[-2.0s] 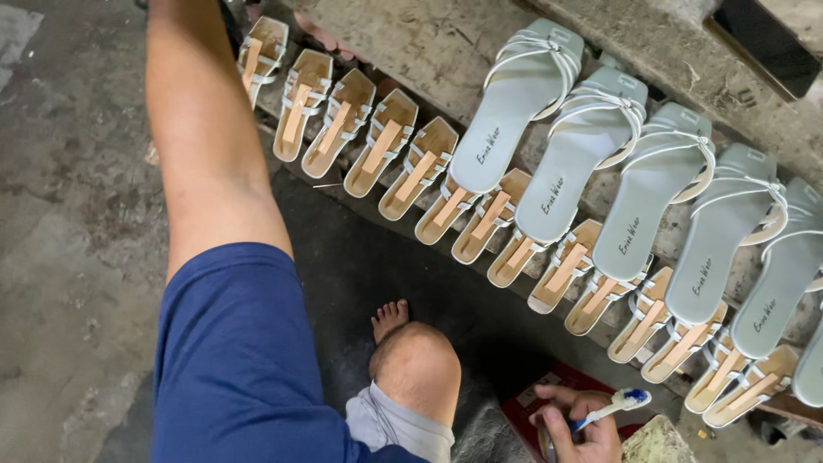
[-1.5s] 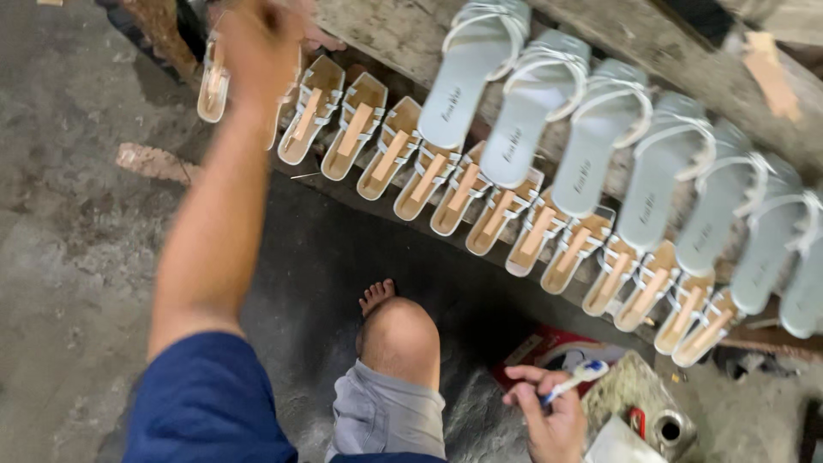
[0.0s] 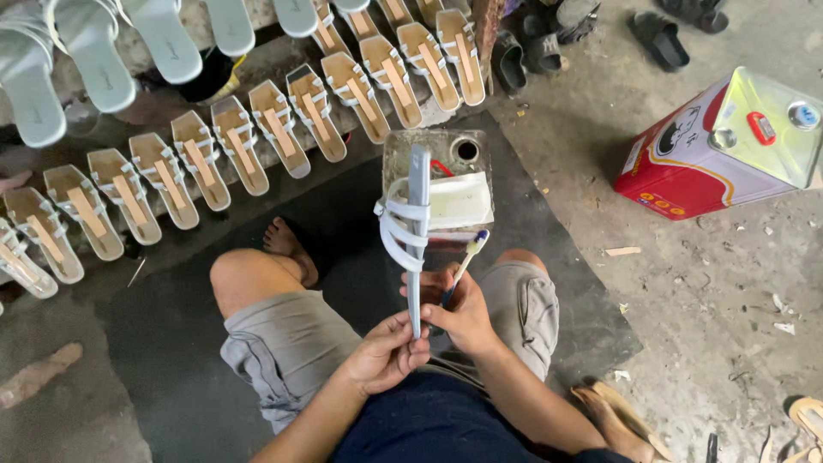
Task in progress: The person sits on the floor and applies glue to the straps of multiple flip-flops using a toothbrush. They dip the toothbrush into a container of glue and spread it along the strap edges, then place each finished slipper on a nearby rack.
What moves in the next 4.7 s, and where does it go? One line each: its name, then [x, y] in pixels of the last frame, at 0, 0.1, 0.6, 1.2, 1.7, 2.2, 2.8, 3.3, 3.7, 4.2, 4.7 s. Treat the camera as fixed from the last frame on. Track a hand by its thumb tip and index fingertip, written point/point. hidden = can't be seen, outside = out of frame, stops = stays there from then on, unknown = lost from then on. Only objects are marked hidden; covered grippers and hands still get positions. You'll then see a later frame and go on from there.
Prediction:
white and blue toothbrush: [460, 271] [468, 279] [494, 279] [460, 306] [493, 214] [497, 203] [419, 315] [427, 325] [429, 328] [430, 340] [431, 332]
pale blue strappy sandal: [415, 238] [422, 249] [433, 253] [401, 286] [396, 332] [372, 306] [390, 295] [392, 297] [392, 301] [402, 316] [406, 322]
left hand: [406, 325]/[423, 315] [413, 328]/[431, 318] [384, 278]/[386, 256] [374, 279]/[374, 258] [361, 320]/[361, 292] [387, 330]/[343, 296] [400, 339]/[371, 316] [401, 343]/[367, 318] [401, 347]/[365, 311] [399, 358]/[361, 303] [400, 368]/[367, 297]
right hand: [425, 311]/[436, 278] [434, 312]/[451, 289] [458, 325]/[481, 301] [440, 355]/[457, 327] [495, 217]/[491, 211] [503, 209]/[498, 203] [429, 322]/[423, 310] [430, 327]/[426, 318] [429, 331]/[426, 322] [433, 337]/[431, 330] [433, 335]/[431, 327]

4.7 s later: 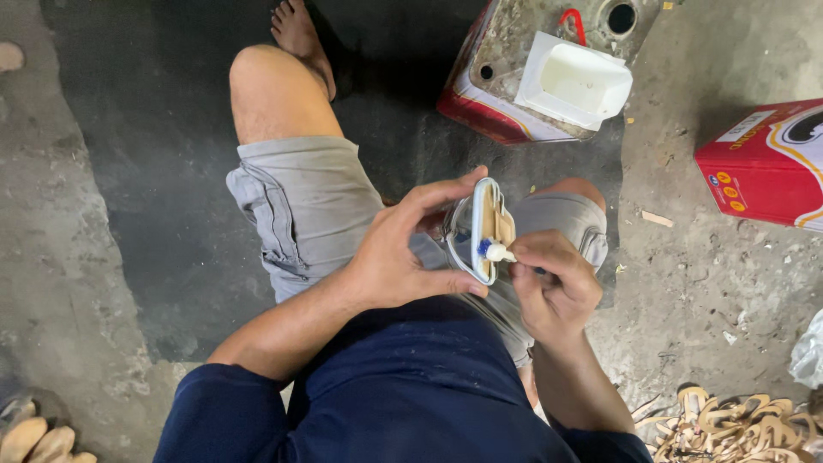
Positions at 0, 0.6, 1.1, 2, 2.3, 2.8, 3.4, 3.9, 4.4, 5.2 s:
white and blue toothbrush: [517, 258] [529, 252] [554, 248] [526, 225] [517, 245] [535, 191] [636, 103] [604, 158] [514, 228] [535, 244]
pale blue strappy sandal: [489, 229] [498, 275] [484, 264] [469, 271] [468, 273] [467, 278] [458, 254] [455, 243] [482, 268] [474, 301]
left hand: [474, 294]/[468, 186] [473, 304]/[489, 194] [459, 247]/[482, 171] [449, 211]/[473, 159] [445, 211]/[473, 157] [434, 219]/[477, 175] [427, 183]/[473, 196] [422, 180]/[458, 170] [452, 218]/[465, 178] [464, 276]/[477, 205]
right hand: [517, 261]/[522, 254] [532, 252]/[537, 246] [548, 248]/[551, 237] [537, 228]/[541, 222] [526, 241]/[531, 236] [537, 207]/[538, 199] [618, 102]/[615, 92] [614, 170]/[612, 158] [519, 232]/[521, 221] [542, 248]/[544, 237]

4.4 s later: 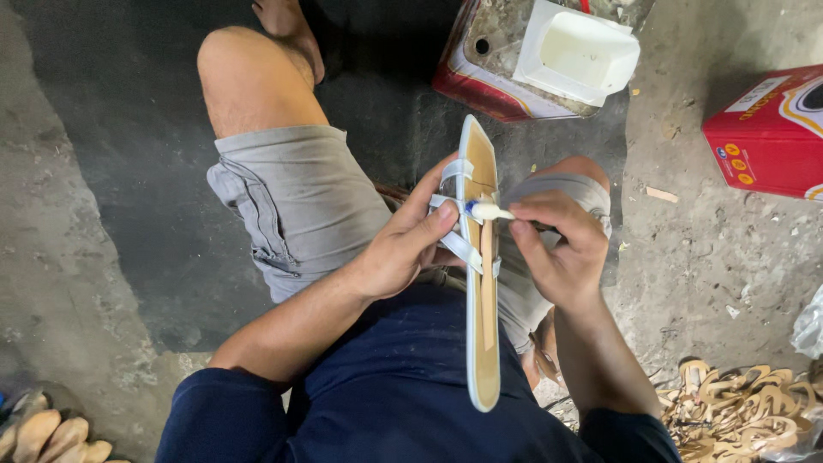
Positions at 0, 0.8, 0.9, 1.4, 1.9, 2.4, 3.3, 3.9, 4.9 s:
white and blue toothbrush: [512, 216] [534, 233] [538, 251] [515, 276] [514, 267] [521, 273] [608, 115] [617, 117] [512, 282]
pale blue strappy sandal: [478, 260] [470, 296] [470, 296] [478, 273] [475, 252] [465, 243] [460, 259] [421, 178] [448, 170]
left hand: [444, 209]/[459, 163] [459, 272]/[471, 193] [462, 298]/[474, 197] [469, 296]/[469, 177] [461, 277]/[444, 158] [458, 270]/[431, 155] [433, 246]/[446, 172] [402, 168]/[385, 109] [425, 174]/[389, 94]
right hand: [517, 220]/[518, 209] [542, 236]/[544, 225] [543, 249]/[546, 239] [522, 269]/[525, 261] [515, 266]/[520, 258] [530, 271]/[530, 261] [597, 118]/[599, 110] [626, 119]/[628, 112] [521, 282]/[522, 272]

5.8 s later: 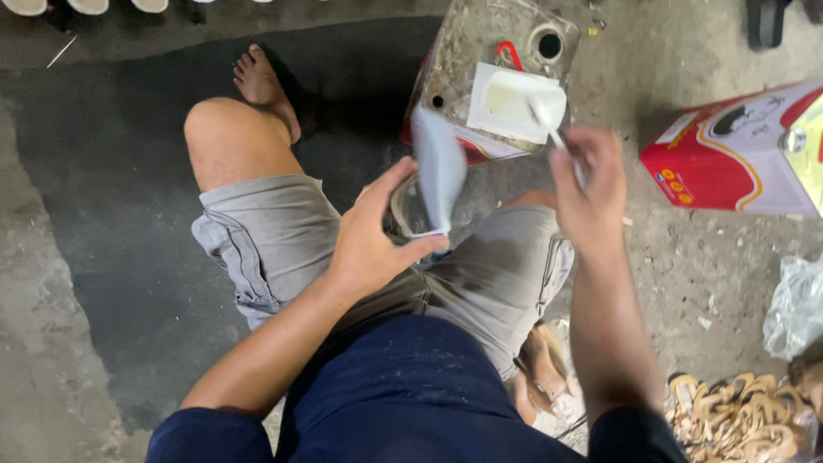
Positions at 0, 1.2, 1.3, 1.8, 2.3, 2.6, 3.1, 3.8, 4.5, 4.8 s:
white and blue toothbrush: [558, 141] [445, 253] [445, 260] [453, 282] [475, 216] [473, 225] [474, 253] [477, 276] [475, 295] [535, 143]
pale blue strappy sandal: [435, 174] [413, 234] [413, 230] [409, 226] [445, 247] [443, 251] [437, 256] [434, 253] [431, 247] [413, 238]
left hand: [438, 242]/[406, 167] [417, 241]/[393, 239] [414, 238]/[396, 235] [412, 240]/[392, 213] [440, 306]/[431, 216] [437, 320]/[431, 213] [425, 319]/[421, 204] [419, 308]/[416, 197] [415, 296]/[412, 196] [383, 239]/[398, 228]
right hand: [560, 161]/[567, 147] [450, 264]/[446, 250] [450, 267]/[446, 255] [454, 287]/[453, 274] [480, 232]/[483, 217] [472, 233]/[475, 218] [476, 257]/[477, 246] [484, 274]/[481, 266] [486, 290]/[483, 281] [544, 162]/[541, 152]

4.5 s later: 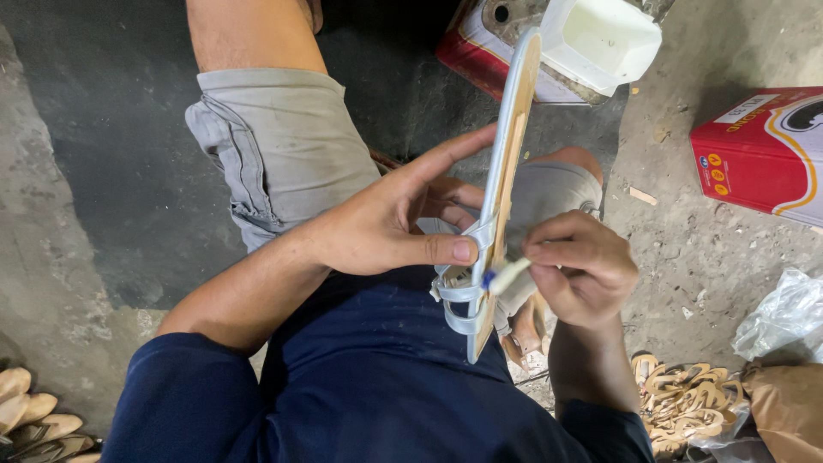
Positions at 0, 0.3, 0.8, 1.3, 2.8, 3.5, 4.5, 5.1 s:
white and blue toothbrush: [525, 264] [640, 97] [654, 106] [529, 201] [558, 171] [754, 6] [563, 47] [549, 90]
pale blue strappy sandal: [502, 199] [454, 178] [442, 152] [479, 153] [486, 160] [507, 73] hidden hidden
left hand: [469, 254]/[491, 129] [431, 171]/[447, 162] [422, 167]/[437, 158] [468, 211]/[480, 176] [463, 212]/[473, 187] [448, 219]/[437, 169] unknown
right hand: [538, 261]/[540, 251] [641, 124]/[644, 111] [659, 109]/[661, 105] [529, 209]/[532, 198] [548, 189]/[540, 173] [616, 114]/[628, 35] [516, 61]/[529, 62] [504, 101]/[517, 99]

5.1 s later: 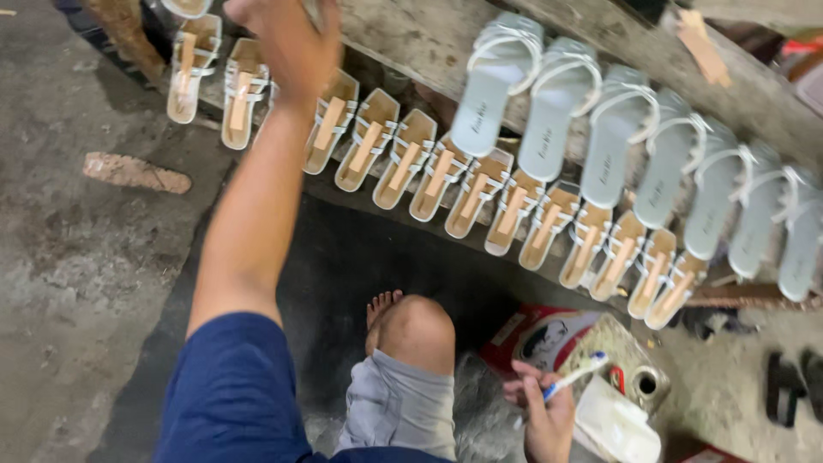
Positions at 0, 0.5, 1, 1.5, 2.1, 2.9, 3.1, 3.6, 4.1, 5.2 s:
white and blue toothbrush: [563, 383] [577, 421] outside outside [644, 415] outside outside outside outside outside
pale blue strappy sandal: [495, 85] [479, 137] [545, 387] [488, 415] [490, 412] [538, 412] [539, 416] [545, 438] outside outside
right hand: [533, 380]/[541, 381] [544, 415]/[551, 416] outside outside [639, 423]/[634, 411] outside outside outside outside outside

